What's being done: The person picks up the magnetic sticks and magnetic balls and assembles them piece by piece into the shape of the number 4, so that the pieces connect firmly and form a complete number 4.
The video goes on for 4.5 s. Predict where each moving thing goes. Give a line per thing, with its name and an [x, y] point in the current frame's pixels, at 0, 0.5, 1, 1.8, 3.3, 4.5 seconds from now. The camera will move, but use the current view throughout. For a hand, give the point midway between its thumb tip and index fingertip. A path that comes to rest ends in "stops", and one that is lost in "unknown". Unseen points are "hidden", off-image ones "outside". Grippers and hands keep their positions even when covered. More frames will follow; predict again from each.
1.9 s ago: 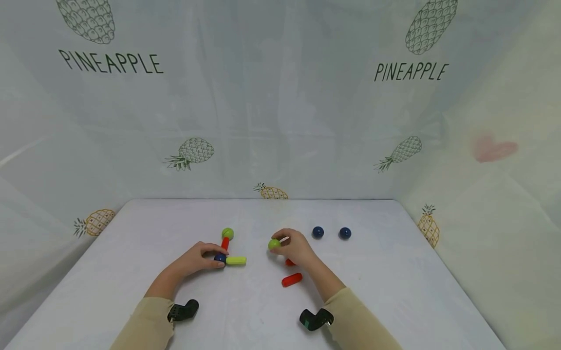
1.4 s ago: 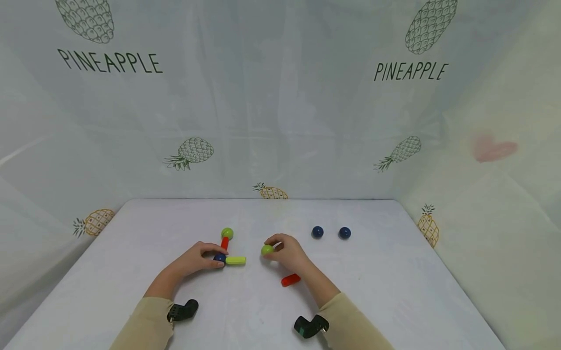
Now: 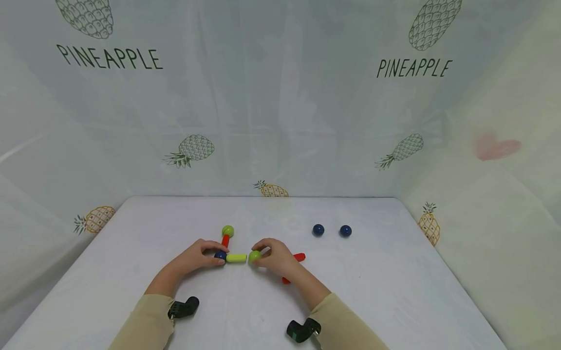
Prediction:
right hand: [251, 261] [250, 261] [250, 262] [261, 257] [291, 258] [289, 265]

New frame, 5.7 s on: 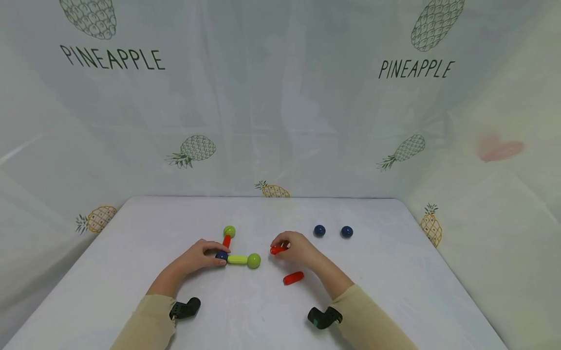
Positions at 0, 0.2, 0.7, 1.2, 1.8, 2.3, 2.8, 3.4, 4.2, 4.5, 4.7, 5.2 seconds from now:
red magnetic stick: [280, 249] [277, 247] [270, 238] [264, 239] [258, 238] [256, 240] stops
right hand: [273, 255] [270, 253] [263, 244] [257, 237] [253, 235] [251, 237] [250, 239] [250, 241] [259, 237] [267, 234] [273, 232] [292, 226]

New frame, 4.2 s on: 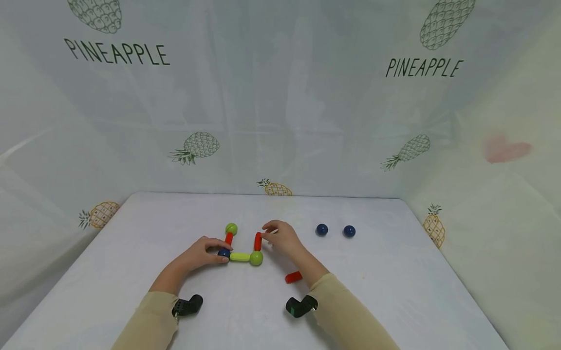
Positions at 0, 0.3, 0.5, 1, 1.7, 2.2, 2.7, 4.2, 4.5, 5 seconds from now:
dark blue magnetic ball: [322, 229] [322, 229] [322, 229] [322, 229] [322, 229] [322, 229] [323, 229] [308, 225] [302, 225] [291, 224]
right hand: [262, 235] [269, 232] [276, 230] [295, 224] [313, 226] [319, 229] [321, 232] [305, 228] [300, 227] [288, 226]

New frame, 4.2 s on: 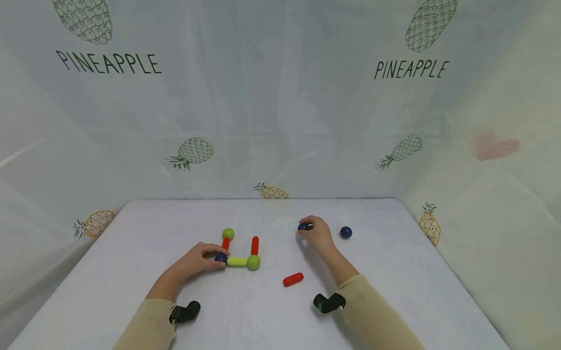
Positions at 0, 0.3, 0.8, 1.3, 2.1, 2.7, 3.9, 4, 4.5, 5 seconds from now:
dark blue magnetic ball: [303, 227] [297, 227] [286, 227] [277, 226] [265, 228] [260, 230] [257, 232] stops
right hand: [301, 230] [296, 230] [284, 229] [275, 227] [263, 228] [258, 229] [255, 232] stops

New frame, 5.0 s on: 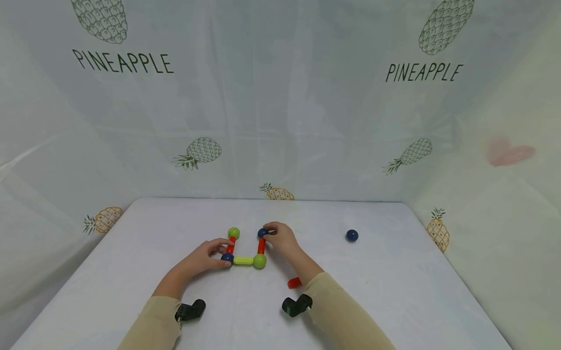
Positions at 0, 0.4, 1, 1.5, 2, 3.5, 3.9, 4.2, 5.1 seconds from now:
red magnetic stick: [295, 283] [295, 283] [295, 283] [295, 283] [295, 283] [295, 281] [290, 280] [285, 280] [274, 281]
right hand: [264, 235] [269, 236] [277, 243] [282, 255] [286, 271] [292, 291] [286, 290] [282, 289] [265, 281]

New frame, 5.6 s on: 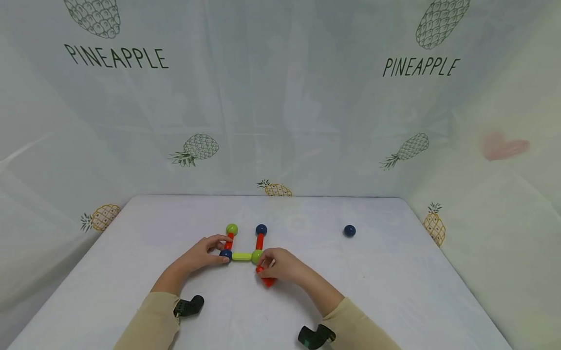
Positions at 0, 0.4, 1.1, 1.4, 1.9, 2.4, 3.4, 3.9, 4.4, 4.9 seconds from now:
right hand: [257, 276] [255, 274] [254, 272] [254, 272] [253, 272] [258, 268] [286, 257] [302, 254] [318, 250] [335, 239]

